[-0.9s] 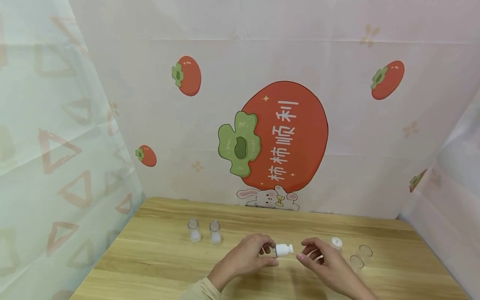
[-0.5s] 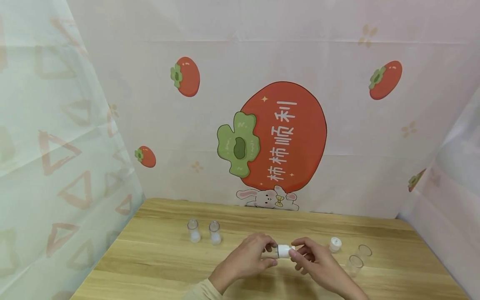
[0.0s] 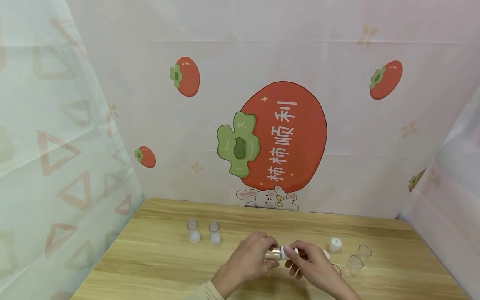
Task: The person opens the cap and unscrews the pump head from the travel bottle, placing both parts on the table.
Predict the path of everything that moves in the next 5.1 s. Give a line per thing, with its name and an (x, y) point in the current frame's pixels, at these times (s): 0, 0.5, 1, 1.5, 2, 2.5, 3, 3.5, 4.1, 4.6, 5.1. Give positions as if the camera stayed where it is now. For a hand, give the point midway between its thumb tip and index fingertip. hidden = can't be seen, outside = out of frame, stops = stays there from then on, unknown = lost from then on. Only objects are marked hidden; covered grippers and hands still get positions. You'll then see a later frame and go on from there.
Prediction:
clear travel bottle: (271, 254) (270, 255) (271, 256) (269, 252) (270, 254) (270, 253) (270, 255) (266, 251) (249, 234) (244, 231) (243, 230)
white pump head: (288, 253) (288, 253) (289, 254) (288, 250) (290, 252) (290, 251) (291, 252) (298, 250) (299, 254) (299, 252) (295, 249)
left hand: (274, 259) (275, 263) (275, 263) (275, 260) (276, 261) (276, 261) (276, 263) (269, 258) (253, 236) (246, 233) (244, 228)

